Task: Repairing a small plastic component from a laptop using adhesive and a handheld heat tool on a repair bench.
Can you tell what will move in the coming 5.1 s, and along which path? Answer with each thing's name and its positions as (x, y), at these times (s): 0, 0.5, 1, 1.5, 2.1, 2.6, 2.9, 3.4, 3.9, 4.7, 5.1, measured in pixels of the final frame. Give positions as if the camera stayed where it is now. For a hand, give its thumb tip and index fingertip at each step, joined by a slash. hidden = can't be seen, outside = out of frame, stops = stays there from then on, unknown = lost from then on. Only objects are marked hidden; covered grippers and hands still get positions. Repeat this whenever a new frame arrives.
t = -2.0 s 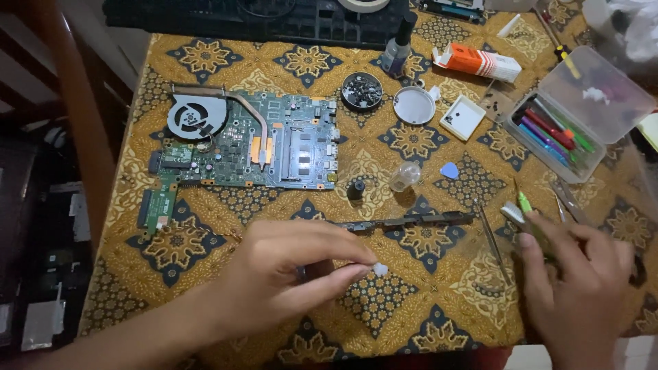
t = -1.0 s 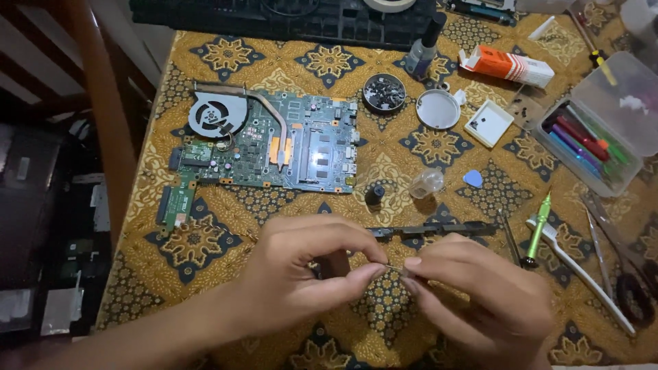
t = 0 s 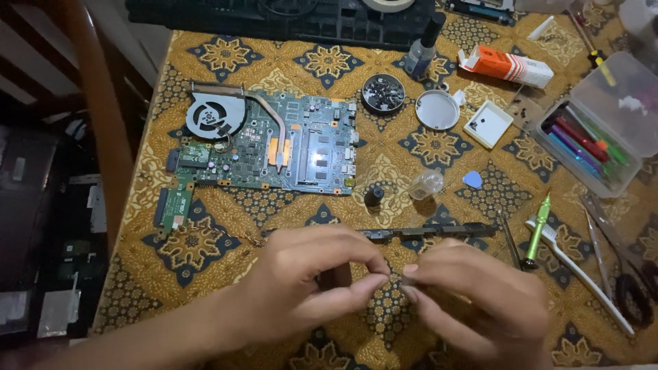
needle applicator tip with translucent hub: (404, 279) (464, 189) (441, 181) (437, 180) (433, 181) (441, 180) (445, 168) (460, 199) (499, 239) (426, 197) (437, 172)
small clear glue remover bottle with yellow label: (426, 185) (426, 185) (426, 185) (428, 183) (427, 183) (438, 188) (447, 188) (479, 263) (516, 338) (416, 294) (414, 211)
left hand: (385, 282)/(384, 270) (377, 235)/(390, 225) (408, 219)/(409, 163) (429, 195)/(424, 177) (430, 194)/(420, 184) (433, 196)/(424, 177) (448, 192)/(436, 177) (454, 254)/(458, 229) (491, 353)/(509, 244) (416, 298)/(410, 198) (382, 253)/(369, 186)
right hand: (408, 295)/(408, 273) (470, 201)/(464, 184) (443, 185)/(444, 172) (441, 187)/(437, 174) (436, 191)/(434, 185) (451, 197)/(440, 177) (447, 193)/(442, 166) (451, 269)/(475, 192) (475, 324)/(525, 227) (410, 299)/(434, 206) (424, 212)/(416, 168)

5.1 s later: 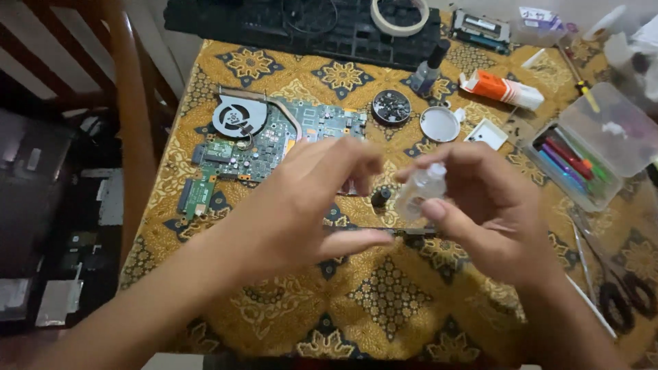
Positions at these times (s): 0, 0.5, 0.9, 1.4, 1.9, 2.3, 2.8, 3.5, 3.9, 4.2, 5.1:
needle applicator tip with translucent hub: (437, 171) (396, 224) (389, 225) (387, 223) (386, 225) (383, 224) (380, 223) (399, 227) (409, 225) (436, 209) (414, 217)
small clear glue remover bottle with yellow label: (419, 194) (424, 225) (420, 228) (417, 228) (416, 230) (413, 230) (410, 228) (428, 231) (439, 226) (449, 212) (440, 216)
long black plastic laptop speaker bar: (396, 231) (370, 230) (370, 227) (369, 226) (370, 225) (370, 225) (367, 222) (375, 221) (376, 218) stops
left hand: (387, 242)/(378, 180) (345, 245)/(339, 226) (349, 241)/(342, 224) (350, 241)/(341, 226) (350, 240)/(340, 224) (351, 243)/(342, 224) (349, 243)/(342, 225) (349, 243)/(342, 224) (348, 241)/(344, 221) (344, 243)/(338, 226) (345, 243)/(339, 224)
right hand: (425, 205)/(419, 167) (426, 245)/(407, 214) (420, 252)/(406, 215) (415, 249)/(407, 219) (414, 252)/(406, 221) (410, 254)/(403, 222) (407, 252)/(398, 217) (428, 253)/(412, 216) (438, 250)/(424, 215) (458, 234)/(440, 194) (444, 237)/(424, 203)

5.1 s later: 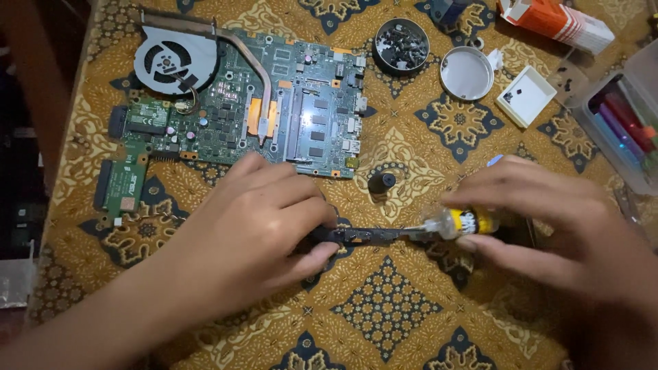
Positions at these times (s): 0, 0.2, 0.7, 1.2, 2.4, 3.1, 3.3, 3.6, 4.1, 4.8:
needle applicator tip with translucent hub: (430, 226) (472, 198) (450, 154) (450, 154) (450, 154) hidden hidden hidden hidden hidden
small clear glue remover bottle with yellow label: (465, 222) (478, 201) (431, 160) (431, 160) (431, 160) (431, 160) (431, 160) (432, 155) (428, 155) (427, 153)
black bottle cap: (381, 183) (381, 183) (381, 183) (371, 186) (479, 135) (467, 144) (466, 142) (464, 144) (456, 147) (453, 147)
long black plastic laptop speaker bar: (383, 235) (386, 238) (381, 241) (365, 248) (360, 246) (386, 251) stops
left hand: (335, 250)/(327, 226) (334, 254)/(325, 228) (334, 254)/(327, 226) (334, 252)/(325, 228) (336, 252)/(321, 229) (343, 258)/(330, 221) (387, 218)/(373, 180) (426, 177)/(413, 149) (417, 167)/(409, 162) (430, 167)/(408, 162)
right hand: (466, 249)/(443, 201) (485, 223)/(471, 176) (429, 189)/(443, 117) (379, 198)/(377, 176) (474, 157)/(476, 118) (473, 175)/(450, 150) (469, 169)/(450, 143) (460, 172)/(451, 139) (467, 183)/(452, 114) (465, 155)/(484, 145)

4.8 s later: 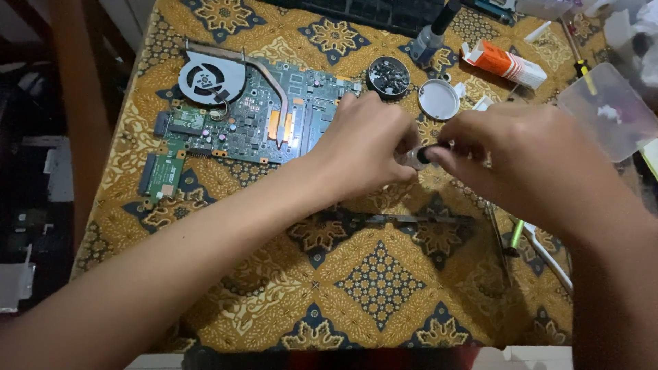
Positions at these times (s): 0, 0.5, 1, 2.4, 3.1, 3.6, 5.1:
small clear glue remover bottle with yellow label: (410, 158) (408, 157) (413, 156) (393, 73) (410, 110) (347, 44) (348, 59)
black bottle cap: (430, 154) (431, 151) (436, 148) (390, 34) (422, 92) (349, 19) hidden
long black plastic laptop speaker bar: (378, 219) (378, 219) (378, 219) (378, 219) (378, 219) (378, 219) (356, 231)
left hand: (412, 171)/(396, 165) (418, 172)/(403, 167) (405, 168)/(400, 163) (379, 88)/(405, 74) (397, 134)/(411, 122) (346, 56)/(336, 47) (337, 256)/(335, 241)
right hand: (438, 158)/(452, 151) (428, 176)/(431, 130) (426, 158)/(456, 155) (466, 193)/(467, 189) (458, 195)/(459, 190) (432, 243)/(431, 213) (389, 262)/(361, 227)

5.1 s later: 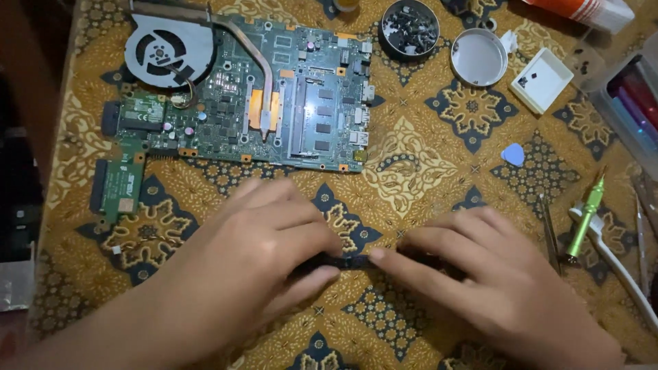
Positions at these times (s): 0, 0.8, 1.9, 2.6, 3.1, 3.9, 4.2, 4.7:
long black plastic laptop speaker bar: (360, 262) (362, 257) (378, 255) (381, 254) (363, 253) (351, 258) stops
left hand: (339, 279)/(335, 259) (339, 272)/(330, 257) (341, 271)/(328, 255) (340, 272)/(326, 259) stops
right hand: (406, 284)/(369, 244) (375, 290)/(351, 262) (408, 328)/(397, 260) (415, 323)/(407, 245) (385, 282)/(376, 249) (347, 275)/(355, 254) (354, 284)/(356, 260) (349, 284)/(348, 262)

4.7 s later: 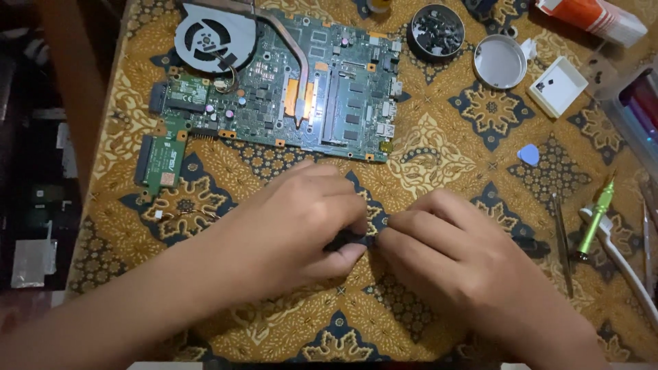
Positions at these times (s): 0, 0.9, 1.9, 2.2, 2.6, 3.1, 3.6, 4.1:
long black plastic laptop speaker bar: (371, 242) (371, 240) (374, 242) (374, 242) (383, 241) (425, 252) (440, 145) (339, 152)
left hand: (358, 251)/(345, 238) (358, 249)/(345, 241) (355, 254)/(341, 243) (355, 254)/(341, 242) (361, 250)/(356, 238) (412, 297)/(400, 291) (429, 243)/(432, 227) (404, 256)/(389, 212)
right hand: (375, 260)/(374, 239) (385, 254)/(377, 235) (371, 254)/(378, 238) (371, 244)/(379, 234) (392, 264)/(394, 227) (454, 261)/(437, 224) (403, 286)/(402, 227) (442, 287)/(406, 225)

